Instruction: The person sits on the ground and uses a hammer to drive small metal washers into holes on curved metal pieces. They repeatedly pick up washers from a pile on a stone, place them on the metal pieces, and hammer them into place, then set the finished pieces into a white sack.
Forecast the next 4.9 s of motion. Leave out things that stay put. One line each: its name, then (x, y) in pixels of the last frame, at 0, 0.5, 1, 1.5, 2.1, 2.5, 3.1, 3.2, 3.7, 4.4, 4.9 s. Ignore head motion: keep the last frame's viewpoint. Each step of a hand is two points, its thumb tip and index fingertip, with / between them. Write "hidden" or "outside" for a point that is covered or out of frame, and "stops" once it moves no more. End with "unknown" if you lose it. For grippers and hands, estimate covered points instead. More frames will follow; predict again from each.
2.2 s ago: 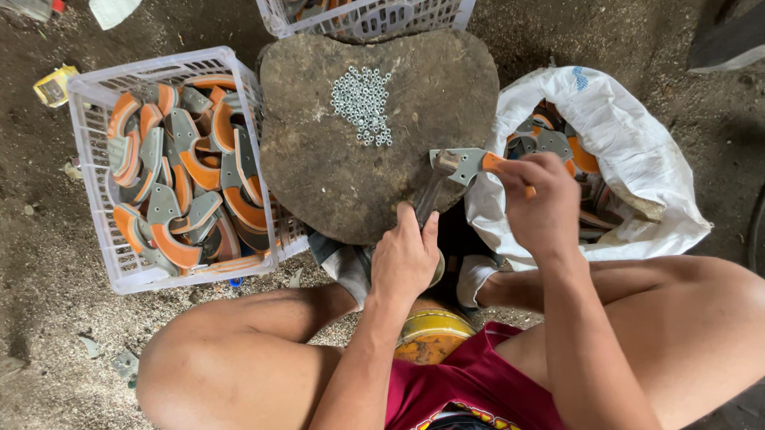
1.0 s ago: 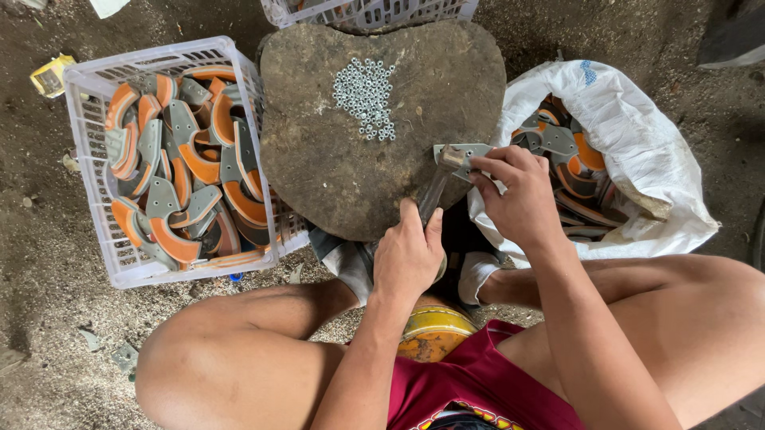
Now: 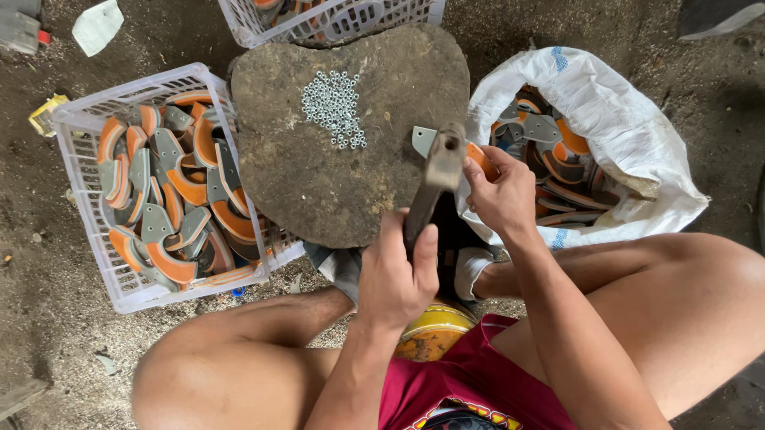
hammer: (428, 197) (407, 201) (434, 209) (416, 201) (418, 211) stops
curved grey and orange metal piece: (470, 152) (464, 152) (479, 151) (463, 165) (402, 170) (402, 170) (402, 170) (402, 170) (402, 170) (416, 170) (416, 171)
left hand: (428, 234)/(414, 227) (420, 233)/(406, 227) (442, 240)/(424, 226) (422, 224)/(403, 222) (421, 237)/(402, 242) stops
right hand: (467, 163)/(470, 155) (463, 162)/(469, 153) (470, 165)/(469, 153) (467, 170)/(471, 163) (409, 139)/(405, 127) (356, 132)/(344, 125) (379, 134)/(373, 124) (366, 137)/(358, 125) (422, 156)/(412, 150) (426, 163)/(411, 155) (429, 164)/(408, 159)

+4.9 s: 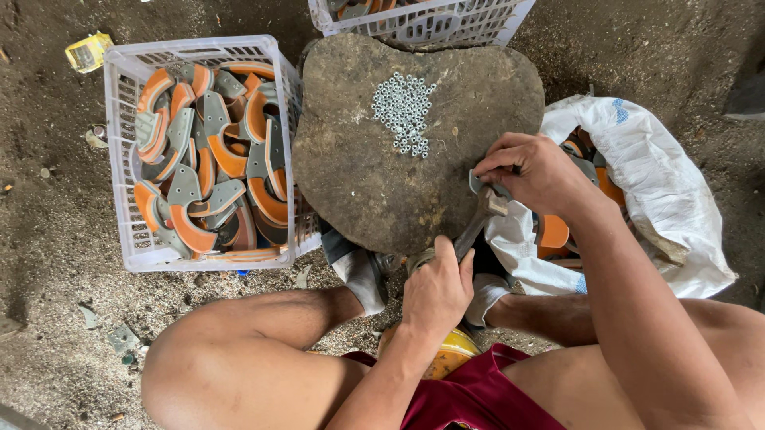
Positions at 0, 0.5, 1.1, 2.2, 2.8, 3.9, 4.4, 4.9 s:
hammer: (473, 228) (473, 229) (472, 229) (476, 213) (475, 210) (435, 229) (440, 229) (442, 227)
curved grey and orange metal piece: (504, 190) (504, 191) (502, 191) (533, 186) (538, 189) (554, 212) hidden hidden
left hand: (471, 252)/(449, 254) (472, 253)/(449, 255) (470, 252)/(448, 252) (478, 246)/(456, 244) (477, 250)/(456, 235) (445, 249)/(433, 251) (446, 252)/(429, 247) (448, 250)/(427, 246)
right hand: (493, 181)/(474, 172) (494, 181)/(475, 173) (496, 182)/(472, 170) (530, 195)/(530, 184) (532, 191)/(539, 177) (557, 192)/(546, 191) (612, 123)/(606, 137) (561, 242)/(566, 237)

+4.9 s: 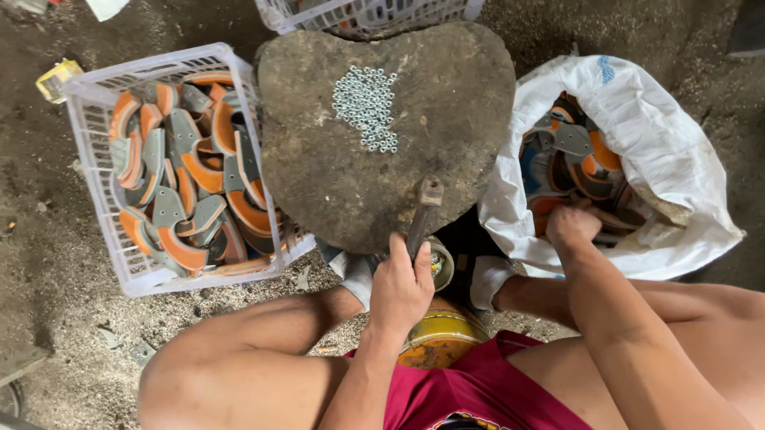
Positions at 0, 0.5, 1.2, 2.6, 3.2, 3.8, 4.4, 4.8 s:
hammer: (421, 222) (420, 225) (402, 226) (389, 272) (401, 233) (442, 173) (447, 176) (448, 184)
curved grey and orange metal piece: hidden (585, 182) (505, 174) (504, 143) (499, 151) (499, 143) (500, 148) (492, 147)
left hand: (428, 245)/(409, 243) (428, 244)/(406, 237) (411, 249)/(407, 256) (425, 299)/(422, 293) (417, 267)/(389, 272) (447, 204)/(422, 198) (450, 206)/(424, 196) (450, 213)/(427, 212)
right hand: (562, 218)/(567, 212) (614, 193)/(616, 169) (542, 162)/(539, 148) (528, 152)/(522, 137) (515, 156)/(517, 142) (508, 152)/(509, 130) (518, 165)/(510, 144) (515, 153)/(504, 135)

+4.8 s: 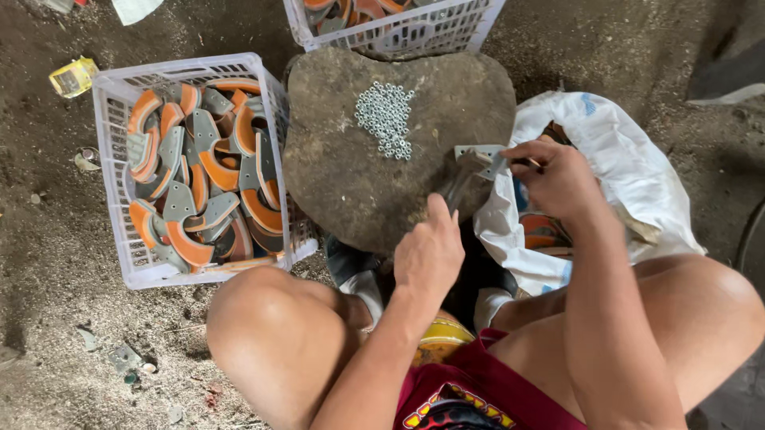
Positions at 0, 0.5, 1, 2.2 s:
hammer: (455, 190) (456, 195) (452, 195) (486, 174)
left hand: (456, 216)/(435, 215) (445, 227)/(437, 230) (453, 221)/(433, 221) (485, 207)/(464, 197)
right hand: (513, 165)/(504, 149) (410, 96)/(406, 88) (498, 166)/(496, 157) (513, 171)/(514, 156)

